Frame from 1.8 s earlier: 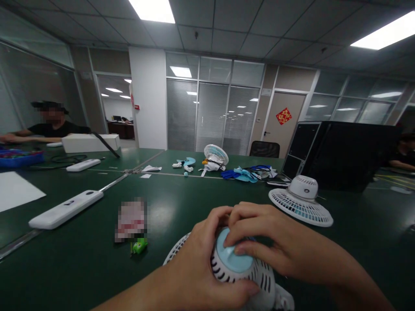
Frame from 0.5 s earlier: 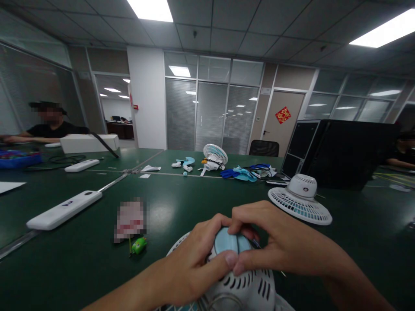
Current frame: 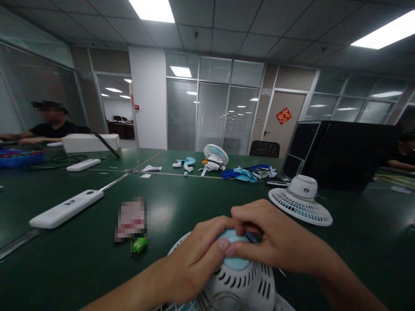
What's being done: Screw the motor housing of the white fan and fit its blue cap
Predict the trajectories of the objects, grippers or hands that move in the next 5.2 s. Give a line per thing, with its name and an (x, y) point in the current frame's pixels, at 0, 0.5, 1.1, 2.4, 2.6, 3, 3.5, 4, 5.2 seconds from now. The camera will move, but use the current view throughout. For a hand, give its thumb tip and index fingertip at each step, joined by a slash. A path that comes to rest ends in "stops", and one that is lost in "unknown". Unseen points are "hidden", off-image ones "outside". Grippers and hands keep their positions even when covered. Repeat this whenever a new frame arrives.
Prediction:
left hand: (232, 241)/(247, 236) (235, 244)/(247, 240) (238, 254)/(240, 228) (233, 246)/(239, 234) (236, 246)/(241, 244) (236, 253)/(240, 234) (231, 243)/(240, 234) (243, 266)/(241, 232) (231, 248)/(242, 227)
right hand: (222, 250)/(243, 243) (232, 248)/(249, 252) (229, 275)/(228, 241) (243, 254)/(220, 248) (235, 267)/(220, 246) (235, 264)/(230, 243) (229, 261)/(239, 243) (225, 248)/(249, 249) (224, 268)/(238, 246)

